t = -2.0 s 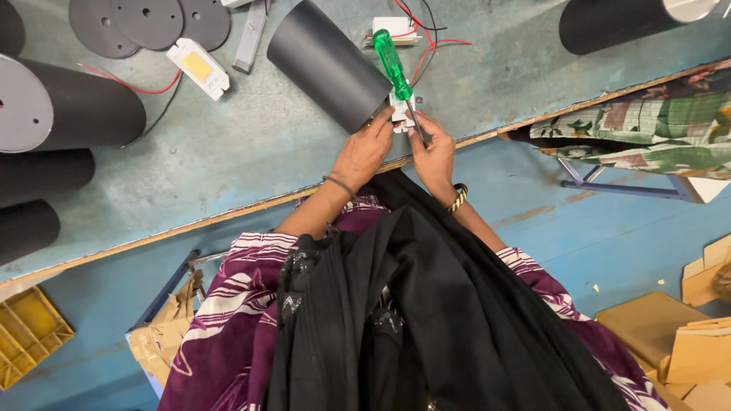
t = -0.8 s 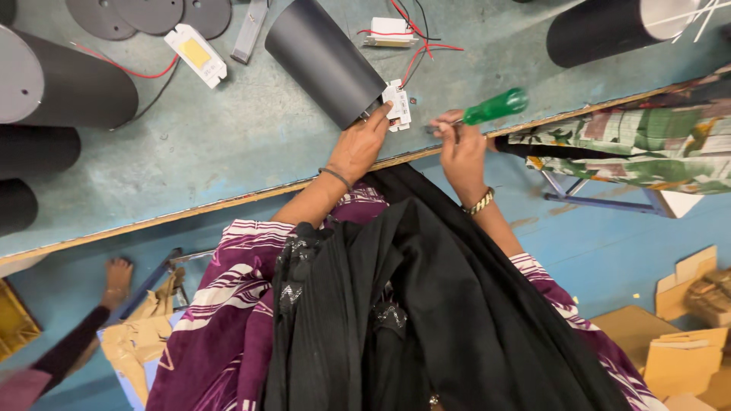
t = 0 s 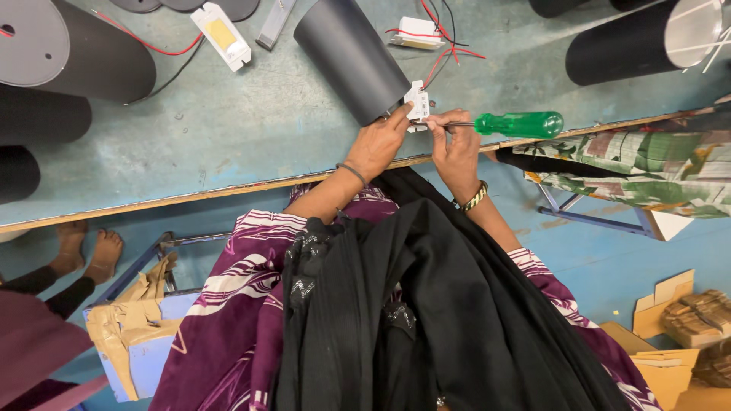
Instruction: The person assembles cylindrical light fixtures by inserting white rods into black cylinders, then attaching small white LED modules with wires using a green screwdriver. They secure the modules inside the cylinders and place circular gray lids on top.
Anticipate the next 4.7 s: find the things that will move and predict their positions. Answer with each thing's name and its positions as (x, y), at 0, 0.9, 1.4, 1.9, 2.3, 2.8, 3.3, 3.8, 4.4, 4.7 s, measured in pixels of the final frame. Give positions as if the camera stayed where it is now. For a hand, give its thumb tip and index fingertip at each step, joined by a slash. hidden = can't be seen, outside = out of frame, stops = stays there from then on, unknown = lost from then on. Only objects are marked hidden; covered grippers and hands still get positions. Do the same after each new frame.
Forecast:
black cylinder housing: (352, 59) (358, 57) (367, 55) (385, 60) (366, 63) (372, 92) (361, 122) (357, 109) (350, 115) (347, 128)
green screwdriver: (485, 124) (485, 118) (515, 104) (530, 70) (499, 77) stops
white LED module with wires: (418, 105) (420, 105) (418, 104) (425, 107) (422, 113) (451, 131) (429, 112) (424, 144) (432, 134) (432, 131)
left hand: (404, 126)/(410, 112) (405, 132)/(409, 120) (406, 131)/(410, 119) (358, 110)/(382, 79) (354, 105)/(417, 85) (386, 128)/(339, 36) (372, 146)/(367, 73) (348, 81)/(343, 79) (356, 135)/(346, 93) (387, 159)/(371, 128)
right hand: (429, 119)/(435, 119) (432, 128)/(435, 129) (433, 124)/(437, 123) (506, 116)/(518, 91) (428, 117)/(411, 79) (444, 150)/(431, 125) (445, 131)/(434, 107) (455, 150)/(427, 101) (449, 147)/(439, 87) (450, 141)/(445, 83)

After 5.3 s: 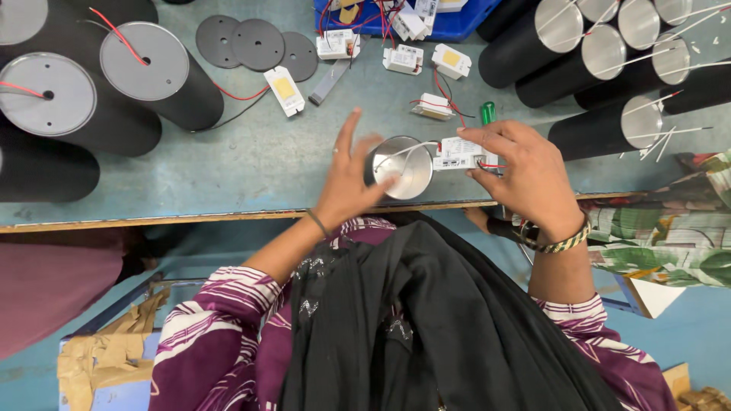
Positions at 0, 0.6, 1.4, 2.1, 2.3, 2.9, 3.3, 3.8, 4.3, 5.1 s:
black cylinder housing: (400, 167) (407, 148) (470, 139) (470, 139) (470, 139) (470, 139) (470, 139) (470, 139) (470, 139) (407, 140)
white LED module with wires: (466, 154) (464, 161) (414, 114) (423, 119) (423, 119) (415, 134) (454, 174) (459, 172) (465, 183) (462, 154)
yellow tape backing: hidden hidden (408, 117) (413, 121) (419, 120) (422, 211) (419, 207) (413, 200) stops
left hand: (394, 185)/(378, 144) (412, 122)/(432, 111) (392, 99)/(410, 81) (401, 107)/(416, 86) (404, 108)/(415, 88) (400, 108)/(419, 103) (445, 197)/(463, 115) (447, 201)/(489, 115) (470, 199)/(508, 121) (409, 169)/(423, 156)
right hand: (469, 174)/(463, 136) (467, 186)/(469, 142) (440, 140)/(442, 128) (426, 138)/(432, 131) (427, 134)/(435, 126) (446, 214)/(453, 214) (494, 164)/(492, 122) (485, 181)/(462, 171) (467, 192)/(476, 162) (482, 147)/(462, 138)

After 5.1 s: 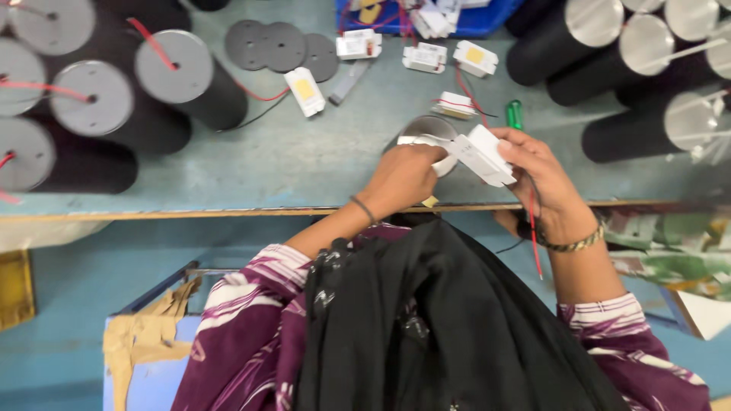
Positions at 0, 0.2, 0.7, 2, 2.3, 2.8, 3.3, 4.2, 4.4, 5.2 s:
black cylinder housing: (423, 143) (425, 145) (433, 145) (422, 162) (418, 155) (423, 160) stops
green screwdriver: (514, 118) (514, 118) (514, 118) (514, 118) (514, 118) (514, 118) (577, 138) hidden hidden (565, 133)
white LED module with wires: (483, 156) (489, 172) (489, 167) (413, 161) (413, 145) (421, 158) stops
left hand: (428, 171)/(443, 157) (432, 174)/(449, 159) (437, 174)/(458, 141) (394, 186)/(403, 157) (404, 212)/(408, 182) (404, 181)/(410, 144) (513, 237)/(511, 217) (613, 242)/(629, 210) (498, 253)/(505, 213) (372, 191)/(367, 177)
right hand: (505, 149)/(485, 139) (501, 169)/(488, 153) (490, 187)/(485, 155) (428, 167)/(423, 151) (419, 166)/(419, 157) (507, 188)/(534, 177) (530, 154)/(525, 138) outside/(715, 82) unknown

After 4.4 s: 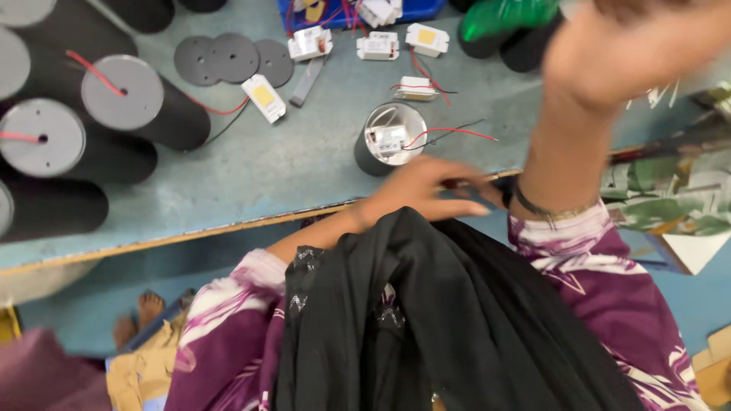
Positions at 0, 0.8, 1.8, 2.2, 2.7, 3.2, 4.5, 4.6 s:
black cylinder housing: (391, 138) (391, 138) (383, 127) (288, 155) (298, 146) (340, 128) (321, 128) (321, 128)
green screwdriver: hidden (509, 87) (504, 139) (502, 135) (500, 129) (497, 121) stops
round gray lid: (233, 57) (233, 57) (233, 57) (233, 57) (229, 37) (460, 18) (408, 89) (403, 88)
left hand: (471, 209)/(472, 172) (348, 175)/(341, 163) (352, 130)/(352, 103) (263, 169)/(240, 147) (274, 157)/(261, 135) (317, 127)/(307, 104) (386, 100)/(385, 106) (385, 103)/(384, 108)

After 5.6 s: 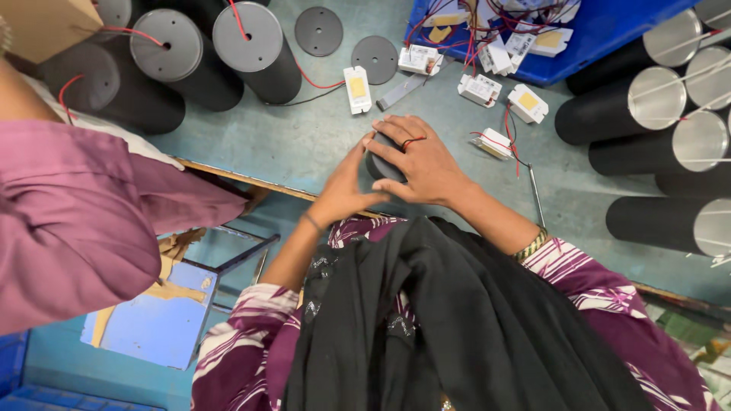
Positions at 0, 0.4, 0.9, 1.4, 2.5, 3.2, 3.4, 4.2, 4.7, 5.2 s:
black cylinder housing: (386, 160) (422, 144) (422, 138) (425, 141) (415, 144) (434, 116) (424, 118) (441, 102) (439, 128) (423, 141)
round gray lid: (392, 151) (458, 133) (430, 137) (431, 138) (440, 142) (450, 110) (451, 111) (464, 102) (457, 127) (449, 135)
left hand: (384, 194)/(367, 132) (415, 175)/(402, 112) (424, 159)/(418, 102) (428, 162)/(423, 105) (434, 170)/(419, 118) (439, 143)/(442, 77) (447, 141)/(436, 81) (450, 135)/(460, 68) (441, 177)/(440, 105) (448, 163)/(431, 104)
right hand: (377, 189)/(368, 140) (458, 130)/(442, 100) (411, 155)/(418, 121) (416, 152)/(422, 120) (425, 147)/(435, 119) (436, 116)/(445, 90) (436, 114)/(445, 89) (451, 102)/(462, 77) (447, 129)/(457, 107) (438, 137)/(443, 115)

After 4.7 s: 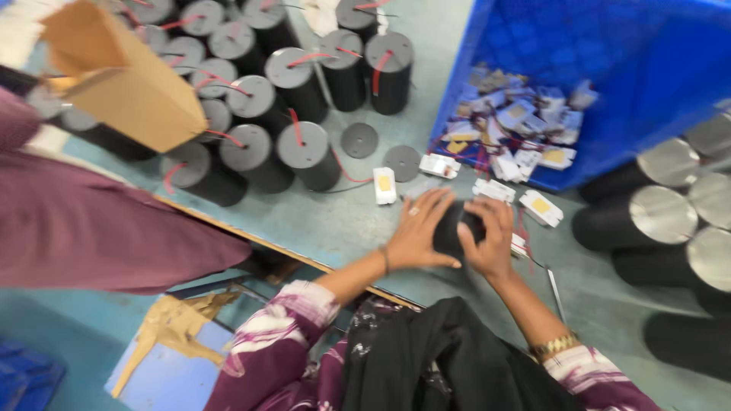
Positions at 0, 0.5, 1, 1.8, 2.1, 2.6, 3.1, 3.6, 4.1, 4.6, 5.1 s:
black cylinder housing: (450, 226) (435, 236) (453, 249) (449, 237) (454, 248) (460, 248) (458, 225) (466, 231) (464, 245) (389, 228) (294, 207)
round gray lid: (469, 226) (463, 232) (489, 261) (475, 246) (492, 256) (488, 266) (483, 228) (496, 238) (504, 253) (392, 221) (292, 199)
left hand: (453, 271)/(452, 206) (462, 259)/(445, 204) (478, 283)/(484, 228) (455, 273)/(475, 215) (479, 284)/(483, 226) (459, 289)/(496, 238) (461, 258)/(498, 198) (476, 270)/(499, 209) (490, 266)/(492, 228) (403, 249)/(370, 201) (319, 216)/(264, 195)
right hand: (459, 227)/(468, 209) (451, 234)/(455, 215) (495, 245)/(501, 232) (459, 263)/(467, 236) (486, 255)/(498, 238) (481, 271)/(494, 251) (473, 253)/(469, 233) (483, 246)/(496, 226) (500, 253)/(514, 240) (447, 272)/(444, 252) (437, 266)/(431, 251)

